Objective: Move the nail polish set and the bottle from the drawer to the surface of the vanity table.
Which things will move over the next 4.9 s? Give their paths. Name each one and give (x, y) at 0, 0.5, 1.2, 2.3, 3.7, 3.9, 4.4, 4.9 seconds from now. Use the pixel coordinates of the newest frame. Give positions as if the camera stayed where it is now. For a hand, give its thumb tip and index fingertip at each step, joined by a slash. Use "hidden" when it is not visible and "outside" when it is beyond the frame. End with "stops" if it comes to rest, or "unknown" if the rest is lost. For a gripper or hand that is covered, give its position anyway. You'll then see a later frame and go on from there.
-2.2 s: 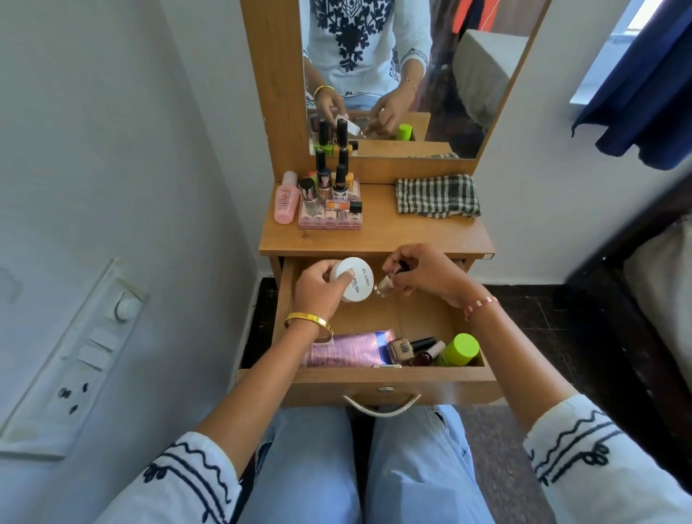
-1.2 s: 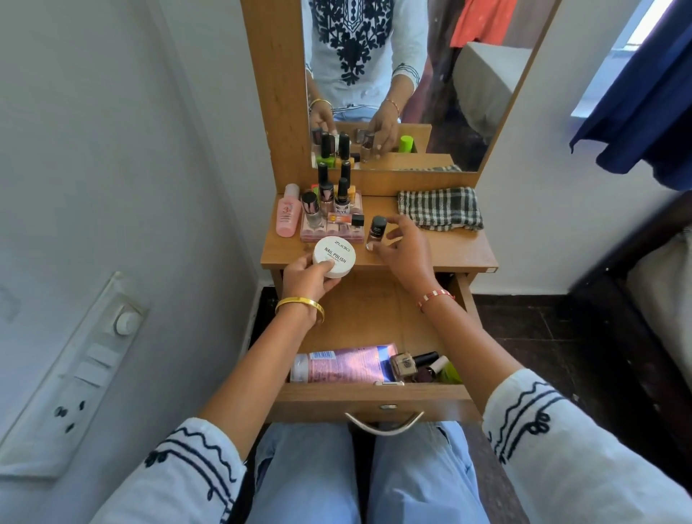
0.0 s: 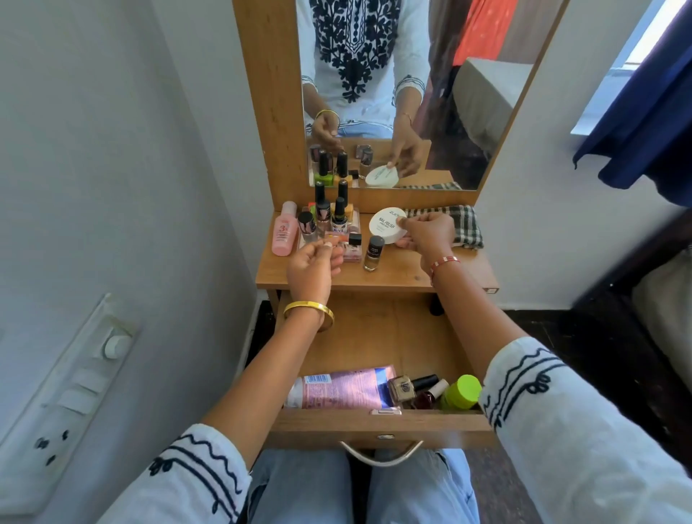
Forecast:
square beige nail polish with black cap: (408, 388) (408, 388) (408, 388) (376, 343) (337, 344) stops
dark red nail polish with white cap: (429, 395) (429, 395) (429, 395) (429, 395) (406, 377) (392, 354) (386, 353) (372, 341)
left hand: (325, 242)/(335, 237) (329, 248)/(339, 244) (328, 306)/(341, 305) (370, 346)/(372, 338) (337, 334)/(340, 342) (337, 334)/(337, 339) (337, 339)/(331, 338) (334, 332)/(335, 335)
right hand: (398, 218)/(409, 222) (388, 220)/(395, 232) (383, 304)/(380, 313) (385, 346)/(381, 336) (417, 374)/(413, 361) (391, 355)/(391, 340) (385, 355)/(384, 342) (369, 344)/(374, 336)

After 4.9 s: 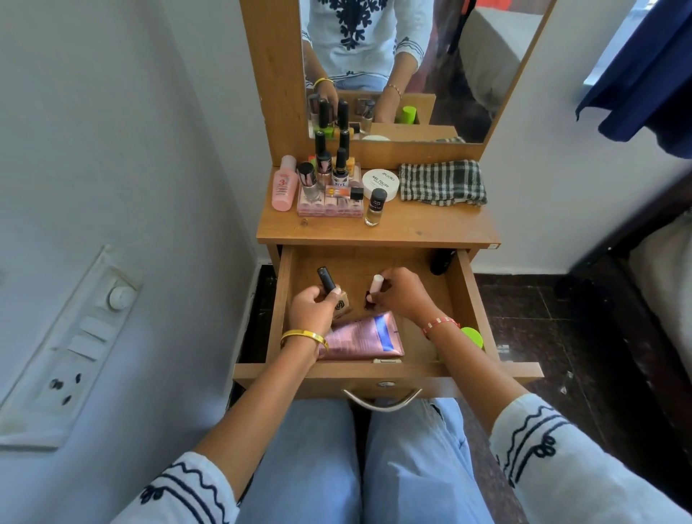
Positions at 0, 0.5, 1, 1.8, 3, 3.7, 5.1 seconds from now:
square beige nail polish with black cap: (335, 295) (299, 220) (311, 213) stops
dark red nail polish with white cap: (373, 292) (338, 214) (330, 205) stops
pink lotion tube: (357, 338) (357, 338) (357, 338) (357, 338) (343, 286) (339, 235) (411, 157)
left hand: (335, 285)/(335, 288) (295, 212)/(289, 207) (313, 213)/(299, 195) (303, 240)/(306, 234) (312, 264)/(306, 265) (290, 256)/(309, 264) (356, 243)/(364, 240)
right hand: (369, 297)/(374, 290) (330, 217)/(337, 200) (329, 212)/(336, 192) (342, 255)/(350, 263) (361, 293)/(368, 273) (334, 262)/(332, 248) (400, 180)/(417, 167)

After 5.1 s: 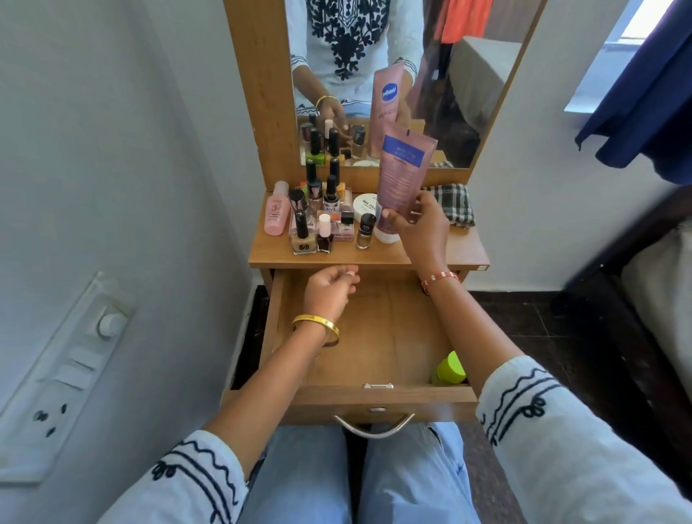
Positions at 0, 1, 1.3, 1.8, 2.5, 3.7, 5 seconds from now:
lime green bottle: (451, 370) (451, 370) (451, 370) (451, 370) (451, 370) (446, 367) (421, 244)
black cosmetic stick: (431, 281) (431, 281) (431, 276) (406, 286) (370, 300) (359, 317) (381, 257)
left hand: (347, 268)/(356, 264) (384, 296)/(393, 294) (382, 294)/(393, 294) (373, 293)/(384, 294) (373, 309)/(364, 289) (372, 331)/(357, 309) (392, 267)/(376, 246)
right hand: (389, 206)/(406, 193) (423, 294)/(440, 278) (424, 277)/(434, 272) (435, 274)/(431, 271) (368, 290)/(377, 292) (430, 365)/(431, 354) (411, 242)/(426, 230)

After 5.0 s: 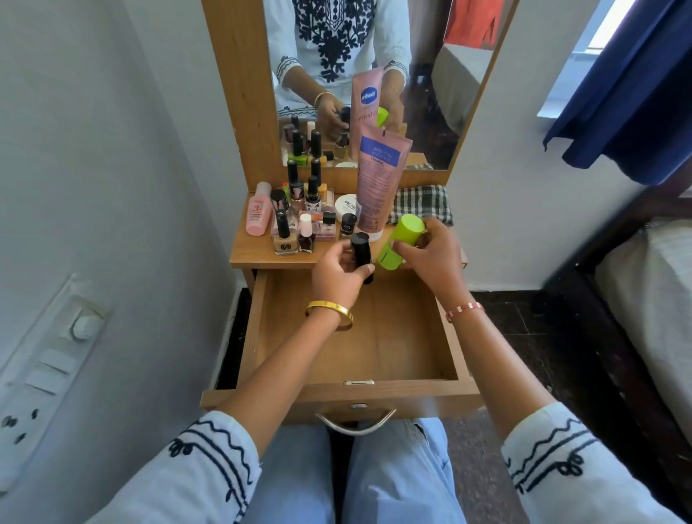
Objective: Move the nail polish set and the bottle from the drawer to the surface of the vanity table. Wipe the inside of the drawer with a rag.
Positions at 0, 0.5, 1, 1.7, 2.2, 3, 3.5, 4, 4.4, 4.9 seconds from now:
lime green bottle: (400, 242) (399, 224) stops
black cosmetic stick: (362, 256) (364, 247) (392, 251) (420, 224) stops
left hand: (372, 266)/(357, 245) (373, 254)/(356, 230) (395, 263)/(373, 229) (370, 288)/(375, 282) (338, 344)/(338, 361) (334, 348)/(331, 363) (368, 307)/(376, 311) (432, 255)/(436, 250) (423, 253)/(432, 248) (420, 254)/(429, 251)
right hand: (390, 241)/(405, 229) (394, 223)/(414, 211) (389, 257)/(392, 249) (418, 224)/(432, 215) (363, 351)/(362, 360) (377, 362)/(383, 371) (386, 306)/(387, 309) (454, 220)/(450, 226) (428, 205)/(442, 214) (431, 202)/(442, 199)

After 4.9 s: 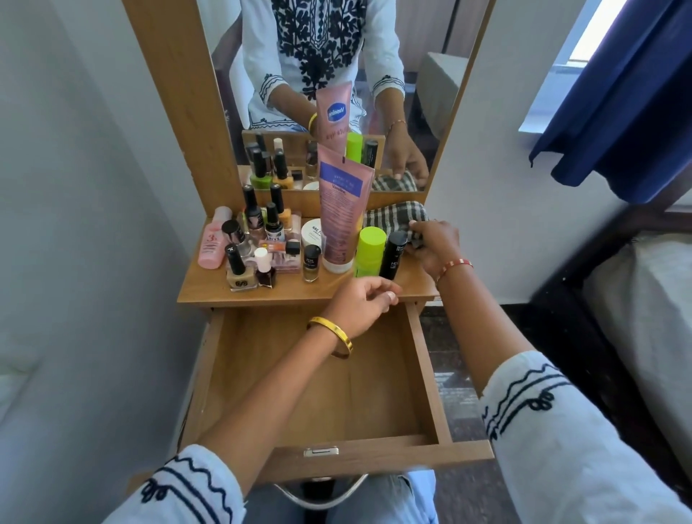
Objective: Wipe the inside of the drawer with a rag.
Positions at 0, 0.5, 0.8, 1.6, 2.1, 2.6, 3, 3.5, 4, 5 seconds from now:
black and white checked rag: (394, 220) (425, 194) (439, 152) (390, 187) (440, 176) (446, 201) (418, 220) (353, 272) (301, 350) (323, 366)
left hand: (392, 290)/(403, 286) (403, 283)/(414, 281) (401, 254)/(413, 251) (335, 200)/(329, 177) (344, 181)/(355, 154) (341, 181)/(367, 147) (339, 178)/(360, 157) (346, 241)/(351, 230) (275, 297)/(278, 334) (213, 362)/(208, 343)
right hand: (407, 227)/(419, 224) (438, 197)/(438, 195) (467, 151)/(455, 148) (436, 169)/(427, 163) (486, 163)/(475, 154) (490, 187)/(477, 179) (461, 196)/(443, 189) (386, 211)/(380, 205) (308, 323)/(303, 304) (327, 358)/(343, 320)

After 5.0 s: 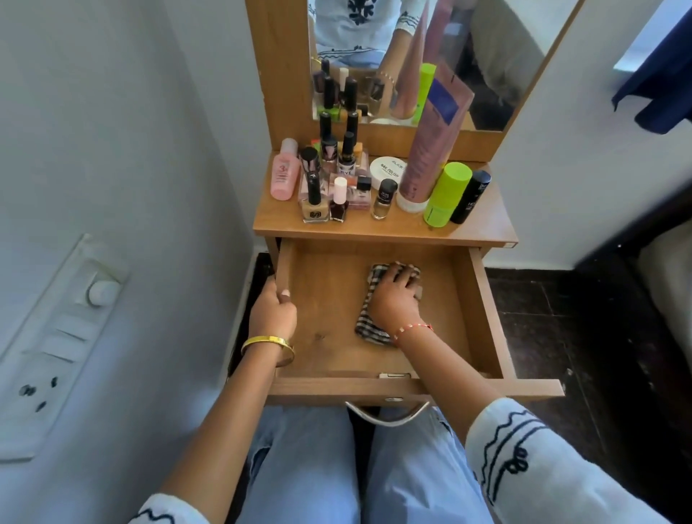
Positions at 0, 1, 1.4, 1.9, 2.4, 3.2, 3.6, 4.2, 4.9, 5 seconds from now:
black and white checked rag: (384, 303) (338, 285) (329, 327) (329, 321) (365, 284) (319, 331) (317, 308) (312, 288) (389, 295) (346, 307)
left hand: (282, 290)/(274, 274) (280, 274)/(284, 262) (280, 276)/(278, 261) (278, 282)/(275, 266) (276, 282)/(275, 266) (277, 282)/(276, 266) (278, 282)/(277, 267) (277, 283)/(277, 266) (292, 289)/(304, 261) (300, 289)/(314, 263)
right hand: (385, 297)/(401, 263) (326, 296)/(315, 264) (319, 348)/(289, 314) (319, 335)/(294, 295) (369, 288)/(351, 267) (316, 328)/(298, 305) (317, 303)/(309, 290) (316, 287)/(302, 269) (387, 290)/(389, 283) (349, 305)/(348, 295)

